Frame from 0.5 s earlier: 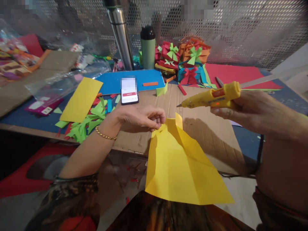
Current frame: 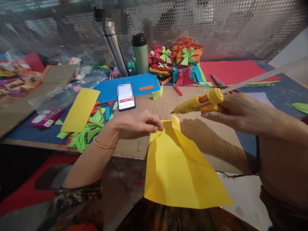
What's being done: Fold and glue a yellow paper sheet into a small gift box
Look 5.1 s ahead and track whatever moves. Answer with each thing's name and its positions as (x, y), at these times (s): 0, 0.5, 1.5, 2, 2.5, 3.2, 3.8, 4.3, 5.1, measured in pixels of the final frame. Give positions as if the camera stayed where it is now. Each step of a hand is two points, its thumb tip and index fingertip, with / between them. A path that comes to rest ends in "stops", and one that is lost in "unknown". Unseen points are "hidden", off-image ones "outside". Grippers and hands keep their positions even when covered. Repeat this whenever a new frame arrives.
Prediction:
creased yellow paper sheet: (177, 167) (179, 165) (178, 164) (177, 165) (182, 166) (188, 162) (187, 163) stops
yellow hot glue gun: hidden (206, 99) (201, 99) (198, 97) (193, 105) (187, 113) stops
left hand: (158, 130)/(161, 133) (155, 128)/(157, 130) (157, 125)/(166, 123) (156, 125)/(162, 126) (154, 127)/(158, 125) (155, 127)/(161, 122) stops

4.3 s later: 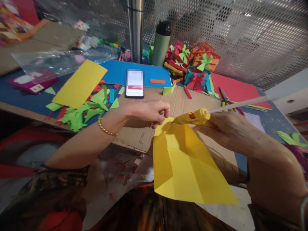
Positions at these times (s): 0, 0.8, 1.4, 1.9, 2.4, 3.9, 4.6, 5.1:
yellow hot glue gun: (196, 117) (196, 116) (195, 116) (210, 107) (218, 110) (196, 118) (195, 116) (195, 115)
right hand: (194, 126)/(209, 130) (195, 123)/(209, 129) (195, 123)/(210, 128) (203, 117)/(213, 122) (207, 120)/(217, 134) (196, 126)/(213, 132) (195, 125)/(211, 130) (195, 124)/(208, 127)

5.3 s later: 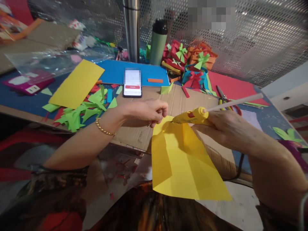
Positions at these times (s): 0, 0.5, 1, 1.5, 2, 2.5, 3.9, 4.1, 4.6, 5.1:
creased yellow paper sheet: (181, 161) (180, 161) (178, 160) (176, 160) (177, 162) (176, 161) (175, 162) (175, 162) (174, 162) (172, 162)
yellow hot glue gun: (194, 117) hidden (206, 101) (203, 100) (209, 98) (209, 97) (214, 97) (216, 98) (220, 100) (224, 100)
left hand: (159, 121)/(163, 118) (159, 121)/(163, 118) (158, 122)/(164, 119) (159, 122)/(165, 121) (160, 121)/(173, 119) (160, 120)/(176, 116) (163, 123)/(173, 129) (159, 120)/(176, 117) (161, 122)/(173, 126) (161, 121)/(174, 122)
right hand: (193, 124)/(208, 130) (209, 108)/(205, 116) (191, 109)/(186, 116) (187, 111)/(183, 115) (190, 109)/(186, 114) (187, 108)/(182, 114) (188, 111)/(183, 116) stops

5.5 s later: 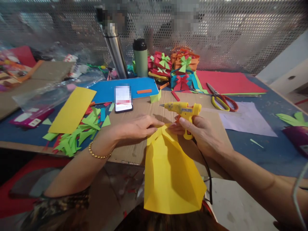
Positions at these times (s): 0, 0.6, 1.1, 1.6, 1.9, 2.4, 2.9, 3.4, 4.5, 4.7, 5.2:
creased yellow paper sheet: (170, 171) (171, 171) (170, 171) (167, 165) (166, 163) (156, 162) (162, 160) (164, 164) (210, 172) (213, 175) (217, 172)
yellow hot glue gun: (186, 111) (185, 111) (188, 112) (246, 114) (237, 122) (244, 125) (255, 119) stops
left hand: (158, 131)/(171, 132) (156, 132)/(166, 135) (155, 134)/(168, 136) (154, 135)/(160, 126) (155, 136)/(155, 129) (155, 135)/(152, 132) (155, 135)/(154, 134) (145, 139)/(149, 136) (181, 125)/(176, 132) (181, 129)/(180, 134) (175, 135)/(188, 144)
right hand: (177, 118)/(175, 122) (176, 118)/(175, 123) (177, 117)/(175, 124) (239, 119)/(240, 115) (238, 126)/(239, 121) (241, 129)/(241, 117) (250, 120)/(260, 117) (187, 138)/(180, 141) (192, 127)/(189, 131) (192, 128)/(189, 134) (200, 134)/(192, 142)

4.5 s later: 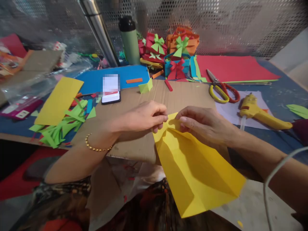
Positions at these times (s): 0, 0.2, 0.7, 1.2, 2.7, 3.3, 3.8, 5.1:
creased yellow paper sheet: (193, 168) (196, 172) (198, 170) (201, 170) (190, 163) (186, 152) (188, 148) (171, 136)
left hand: (168, 118)/(162, 125) (168, 122)/(167, 127) (160, 128)/(174, 138) (157, 126)/(163, 137) (166, 130)/(163, 129) (163, 130)/(163, 132) (162, 130)/(163, 129) (162, 130)/(161, 118)
right hand: (177, 119)/(176, 124) (177, 121)/(177, 127) (186, 128)/(177, 136) (185, 126)/(179, 132) (184, 130)/(177, 132) (181, 130)/(176, 133) (175, 128)/(172, 128) (171, 129)/(167, 118)

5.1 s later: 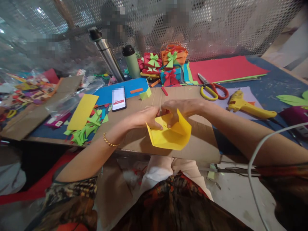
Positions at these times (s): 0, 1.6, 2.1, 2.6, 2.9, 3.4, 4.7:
creased yellow paper sheet: (169, 133) (183, 139) (183, 139) (181, 135) (185, 137) (182, 134) (179, 149)
left hand: (161, 128)/(160, 118) (164, 130)/(166, 123) (166, 130)/(164, 123) (168, 130)/(165, 125) (169, 131)/(164, 127) (167, 131)/(167, 125) (166, 127)/(166, 126)

